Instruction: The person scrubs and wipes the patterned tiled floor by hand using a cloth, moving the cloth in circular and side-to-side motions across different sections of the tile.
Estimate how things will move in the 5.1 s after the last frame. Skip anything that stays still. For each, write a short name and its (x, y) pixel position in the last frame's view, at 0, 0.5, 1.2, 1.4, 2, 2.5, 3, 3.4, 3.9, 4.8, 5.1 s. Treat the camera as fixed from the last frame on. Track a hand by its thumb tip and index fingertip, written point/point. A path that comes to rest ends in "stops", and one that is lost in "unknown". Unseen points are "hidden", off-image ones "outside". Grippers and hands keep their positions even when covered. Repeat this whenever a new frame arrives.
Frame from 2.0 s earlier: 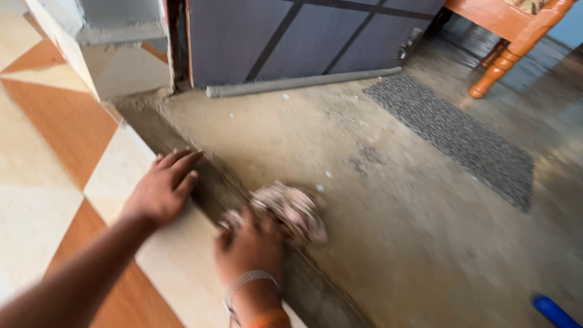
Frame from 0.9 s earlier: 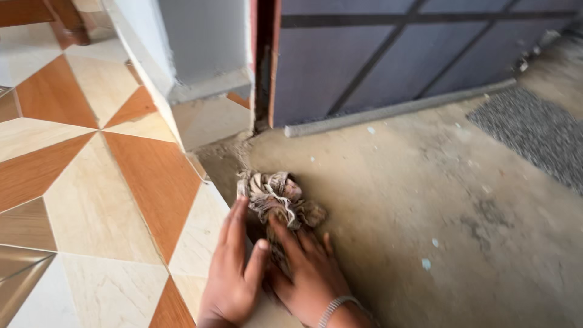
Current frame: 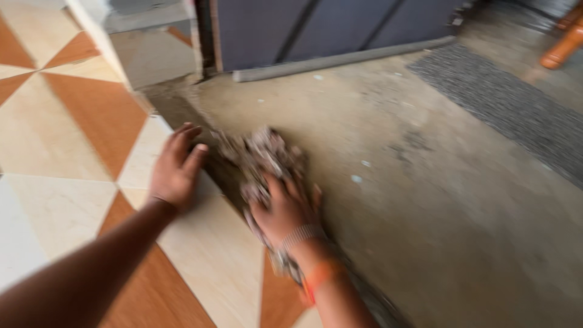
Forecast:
crumpled beige and pink cleaning cloth: (266, 173) outside outside outside outside outside (146, 286) outside outside hidden outside
left hand: (199, 147)/(188, 125) outside/(430, 276) outside/(445, 274) (445, 314)/(453, 276) (436, 314)/(442, 273) outside outside outside unknown
right hand: (253, 200)/(265, 169) outside outside outside/(499, 327) outside outside outside/(129, 318) outside outside unknown

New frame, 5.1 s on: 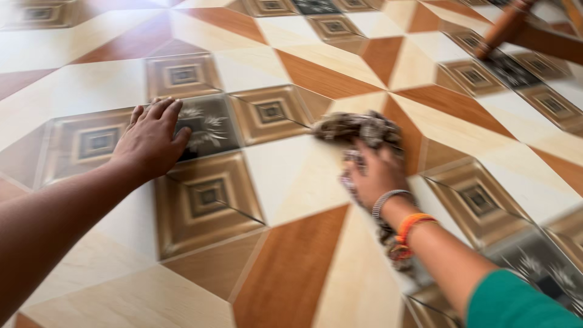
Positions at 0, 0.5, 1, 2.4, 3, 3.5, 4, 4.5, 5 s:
crumpled beige and pink cleaning cloth: (364, 144) (291, 132) (254, 135) (331, 144) (237, 176) (282, 139) (382, 190) (402, 225) outside
left hand: (189, 131)/(177, 100) (187, 134)/(184, 108) (182, 124)/(179, 111) (149, 160)/(143, 132) (105, 161)/(104, 133) (146, 162)/(145, 136) (205, 177)/(203, 143) (358, 230)/(372, 202) outside/(489, 292)
right hand: (349, 164)/(359, 142) (251, 157)/(258, 147) (250, 170)/(258, 145) (323, 170)/(333, 146) (169, 217)/(199, 186) (274, 171)/(283, 147) (345, 206)/(332, 221) (378, 268)/(405, 241) outside

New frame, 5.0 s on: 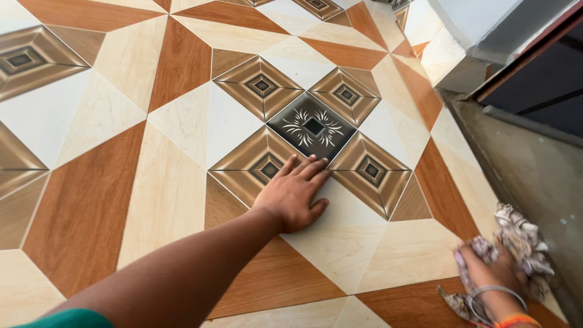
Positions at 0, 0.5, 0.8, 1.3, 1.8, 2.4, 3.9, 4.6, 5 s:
crumpled beige and pink cleaning cloth: (508, 251) (297, 130) (374, 141) (376, 111) (257, 93) (409, 121) (368, 106) (393, 121) (361, 106)
left hand: (325, 200)/(329, 166) (288, 160)/(287, 132) (254, 126)/(248, 105) (261, 125)/(250, 102) (252, 129)/(238, 100) (266, 125)/(254, 94) (360, 120)/(355, 99) (359, 118)/(355, 96) (353, 118)/(349, 95)
right hand: (454, 244)/(492, 245) (272, 177)/(286, 145) (367, 158)/(373, 142) (353, 131)/(362, 113) (261, 130)/(258, 101) (384, 145)/(400, 130) (360, 128)/(366, 108) (367, 147)/(382, 119) (354, 135)/(357, 114)

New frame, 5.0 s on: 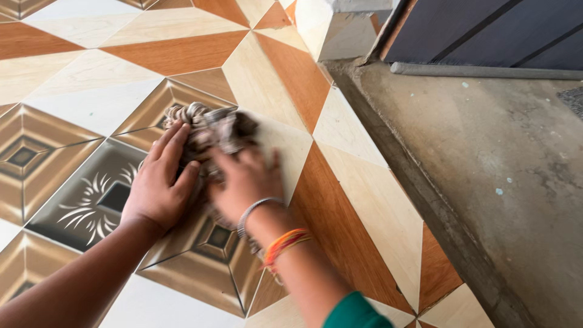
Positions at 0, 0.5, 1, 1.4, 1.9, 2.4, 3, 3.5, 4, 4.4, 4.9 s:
crumpled beige and pink cleaning cloth: (214, 135) (356, 129) (152, 102) (335, 108) (242, 176) (64, 225) outside (221, 235) (115, 271) outside (260, 24)
left hand: (194, 164)/(184, 125) (208, 157)/(191, 116) (184, 152)/(162, 113) (193, 165)/(175, 122) (61, 245)/(19, 194) outside outside outside outside outside (79, 81)/(56, 47)
right hand: (212, 185)/(214, 148) (329, 147)/(352, 124) (191, 140)/(173, 105) (321, 137)/(338, 109) (192, 229)/(223, 168) (89, 280)/(95, 237) outside (225, 288)/(237, 245) outside/(82, 309) outside/(16, 184) (242, 41)/(259, 21)

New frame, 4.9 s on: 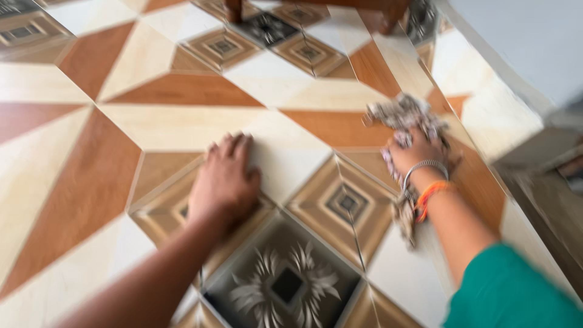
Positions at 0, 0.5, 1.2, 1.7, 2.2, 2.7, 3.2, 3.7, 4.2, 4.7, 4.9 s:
crumpled beige and pink cleaning cloth: (410, 128) (271, 133) (426, 142) (418, 92) (424, 154) (409, 105) (266, 74) (391, 93) (258, 86) (374, 107) (341, 90)
left hand: (253, 166)/(242, 131) (257, 198)/(245, 160) (327, 92)/(330, 72) (342, 121)/(338, 94) (345, 111)/(337, 87) (245, 93)/(244, 75) (245, 91)/(239, 73) (248, 111)/(236, 91) (246, 102)/(243, 84) (251, 98)/(247, 76) (251, 97)/(245, 73)
right hand: (388, 140)/(406, 123) (268, 164)/(273, 134) (408, 170)/(430, 145) (404, 104)/(419, 92) (393, 165)/(422, 146) (396, 119)/(410, 103) (247, 97)/(248, 81) (370, 110)/(379, 99) (244, 122)/(248, 101) (351, 126)/(376, 111) (299, 115)/(312, 106)

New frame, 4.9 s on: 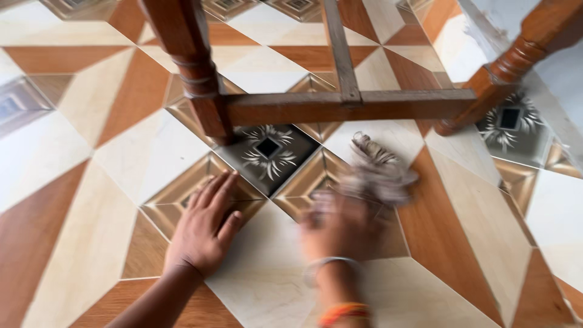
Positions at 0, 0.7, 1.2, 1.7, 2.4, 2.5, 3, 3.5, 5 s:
crumpled beige and pink cleaning cloth: (372, 178) (462, 283) (164, 327) outside outside outside outside hidden hidden
left hand: (238, 210)/(228, 168) (229, 190)/(224, 155) outside outside outside outside outside outside unknown
right hand: (310, 215)/(328, 197) (407, 289)/(429, 256) outside outside outside outside outside unknown

